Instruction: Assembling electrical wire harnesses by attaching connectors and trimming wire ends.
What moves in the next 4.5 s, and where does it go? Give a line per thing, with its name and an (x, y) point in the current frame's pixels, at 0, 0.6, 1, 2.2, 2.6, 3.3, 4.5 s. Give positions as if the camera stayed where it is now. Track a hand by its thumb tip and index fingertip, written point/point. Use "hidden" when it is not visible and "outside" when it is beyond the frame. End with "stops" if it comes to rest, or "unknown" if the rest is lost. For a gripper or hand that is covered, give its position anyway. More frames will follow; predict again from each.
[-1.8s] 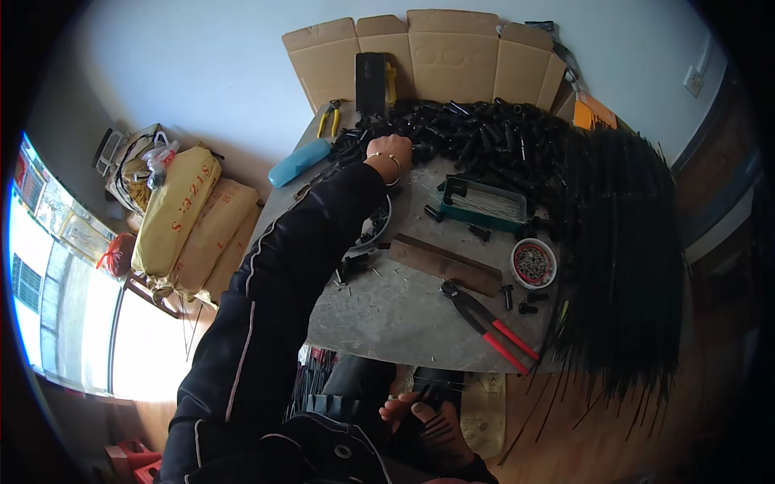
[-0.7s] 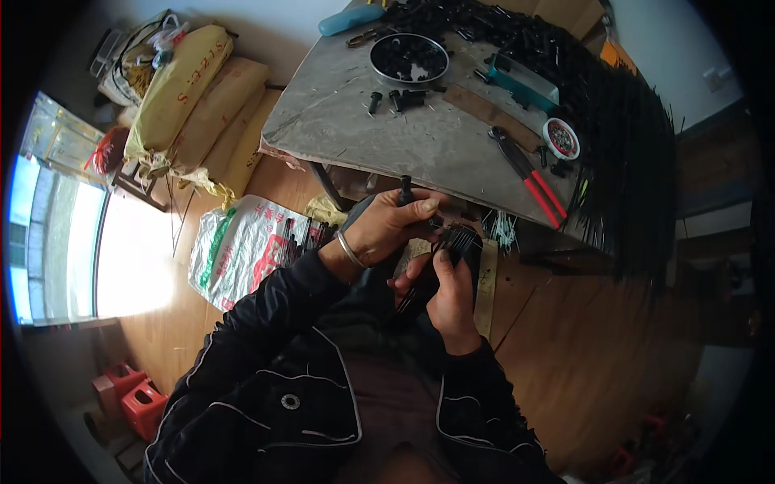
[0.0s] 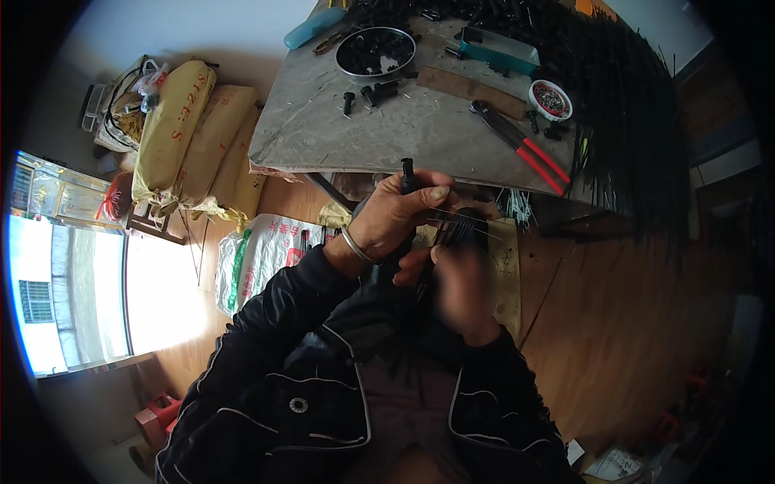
black plastic tubular connector: (408, 175) (401, 172) (399, 174) (398, 170) (387, 168) (397, 199) (389, 200)
bundle of thin black rods with wire: (438, 260) (432, 261) (430, 264) (426, 263) (426, 264) (427, 258) (421, 265)
left hand: (439, 190)/(447, 183) (429, 187)/(436, 179) (429, 189)/(437, 180) (433, 187)/(437, 180) (422, 182)/(429, 175) (419, 221)/(422, 202) (412, 217)/(417, 202)
right hand: (440, 242)/(419, 243) (437, 241)/(417, 244) (435, 241)/(418, 242) (432, 238)/(420, 234) (426, 238)/(422, 229) (418, 243)/(418, 230) (415, 247)/(411, 246)

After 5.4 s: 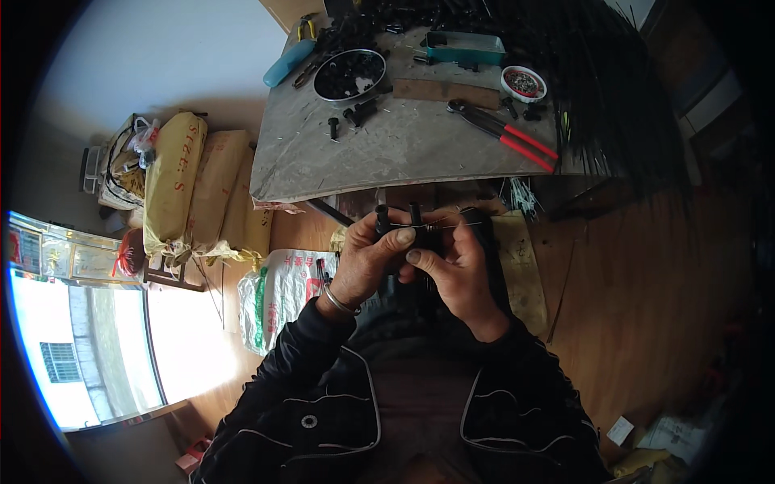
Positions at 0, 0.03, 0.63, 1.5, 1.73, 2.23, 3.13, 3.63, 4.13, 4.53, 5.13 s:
black plastic tubular connector: (383, 220) (383, 220) (417, 166) (424, 166) (424, 165) (431, 168) (427, 192) (429, 181) (417, 193) (420, 194) (424, 189)
left hand: (408, 233)/(413, 225) (408, 231)/(413, 224) (426, 169)/(448, 192) (442, 186)/(436, 169) (446, 183)/(434, 172) (457, 187)/(434, 173) (424, 162)/(434, 180) (420, 214)/(424, 200) (422, 241)/(421, 214) (427, 240)/(425, 215) (424, 231)/(428, 207)
right hand: (413, 250)/(422, 218) (413, 250)/(421, 218) (419, 243)/(421, 227) (424, 235)/(424, 233) (425, 233)/(424, 231) (424, 233)/(426, 229) (426, 236)/(424, 230) (423, 236)/(421, 232) (417, 257)/(420, 242) (421, 259)/(416, 251) (419, 254)/(417, 248)

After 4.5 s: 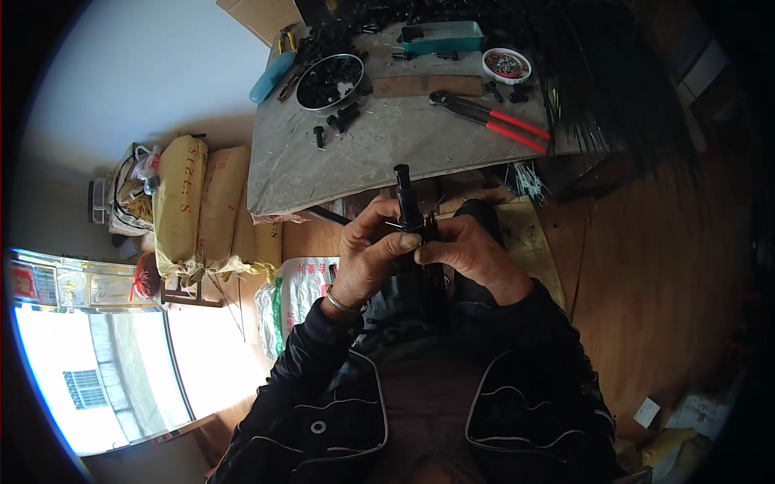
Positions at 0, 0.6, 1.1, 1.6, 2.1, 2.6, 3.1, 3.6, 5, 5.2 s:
black plastic tubular connector: (406, 194) (410, 188) (409, 186) (410, 194) (412, 205) (435, 178) (437, 159) (421, 167) (416, 178) (416, 179)
bundle of thin black rods with wire: (426, 272) (422, 274) (422, 271) (426, 278) (430, 284) (439, 265) (424, 249) (415, 251) (417, 259) (418, 260)
left hand: (417, 240)/(412, 214) (414, 230)/(416, 206) (411, 229)/(411, 208) (407, 240)/(414, 214) (415, 256)/(421, 226) (393, 227)/(387, 186) (436, 199)/(423, 174) (428, 210)/(422, 187) (421, 223)/(413, 200) (421, 226)/(415, 202)
right hand: (414, 258)/(409, 251) (411, 254)/(411, 248) (410, 251)/(412, 249) (414, 262)/(411, 254) (419, 266)/(403, 240) (431, 235)/(422, 216) (429, 205)/(430, 184) (425, 224)/(432, 202) (421, 233)/(422, 235) (420, 231)/(422, 233)

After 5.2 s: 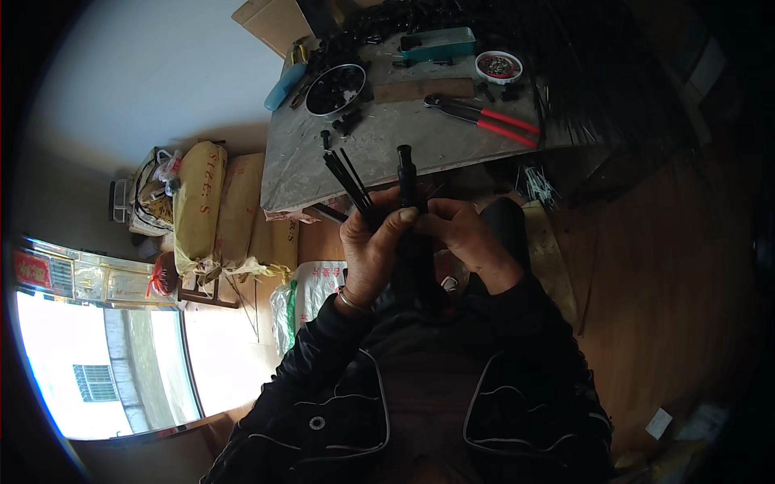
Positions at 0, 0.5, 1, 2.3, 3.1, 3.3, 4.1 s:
left hand: (411, 215)/(405, 194) (412, 211)/(409, 192) (406, 211)/(405, 196) (391, 201)/(397, 187) (398, 201)/(395, 194) stops

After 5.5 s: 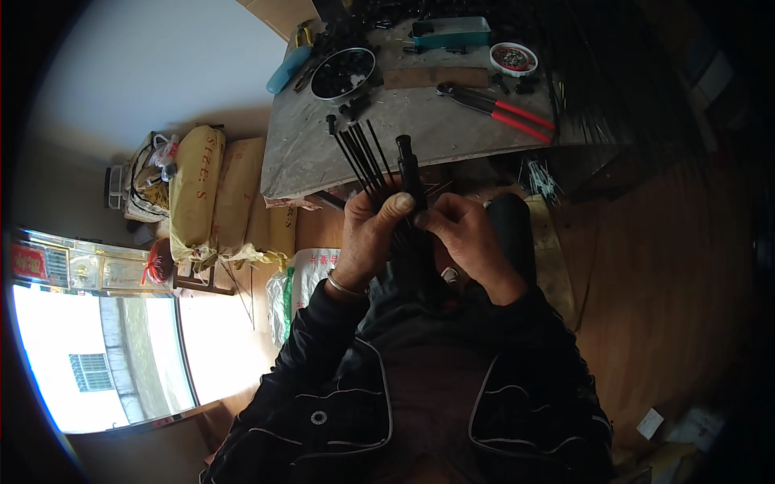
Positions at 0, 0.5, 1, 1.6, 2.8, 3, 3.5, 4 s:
black plastic tubular connector: (408, 163) (403, 179) (407, 170) (405, 156) (388, 157) (388, 158) (382, 153) (404, 156)
bundle of thin black rods with wire: (408, 242) (405, 251) (405, 242) (410, 224) (394, 217) (391, 217) (385, 215) (401, 221)
red-handled cutting pliers: (492, 108) (492, 108) (492, 108) (492, 108) (483, 106) (486, 108) (499, 156) (470, 259)
left hand: (407, 198)/(414, 182) (395, 214)/(419, 195) (388, 193)/(431, 196) (386, 175)/(424, 171) (388, 181)/(414, 180) (386, 179)/(410, 193) (379, 172)/(406, 192) (393, 181)/(424, 191)
right hand: (414, 218)/(425, 224) (410, 230)/(425, 235) (411, 226)/(410, 195) (418, 191)/(427, 180) (502, 115)/(511, 116) (503, 122)/(515, 117) (503, 181)/(498, 192) (488, 281)/(491, 266)

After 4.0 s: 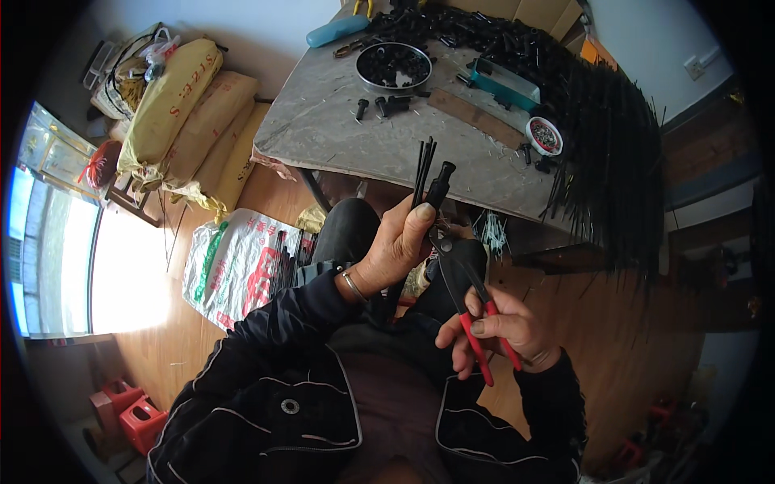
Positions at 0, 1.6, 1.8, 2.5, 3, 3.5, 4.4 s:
black plastic tubular connector: (440, 184) (436, 174) (440, 176) (453, 194) (456, 196) (464, 195) (458, 193)
bundle of thin black rods with wire: (409, 242) (408, 234) (411, 237) (420, 248) (423, 248) (425, 246) (418, 244)
red-handled cutting pliers: (472, 302) (464, 264) (472, 264) (476, 306) (485, 290) (482, 290) (479, 304)
left hand: (425, 204)/(437, 221) (425, 192)/(432, 216) (428, 193)/(438, 212) (438, 209)/(442, 232) (441, 214)/(448, 229) (445, 211)/(452, 226) (439, 204)/(448, 236)
right hand: (476, 325)/(478, 312) (464, 275)/(472, 269) (478, 284)/(484, 267) (482, 331)/(460, 325) (476, 321)/(478, 301) (486, 317)/(492, 282) (472, 319)/(466, 329)

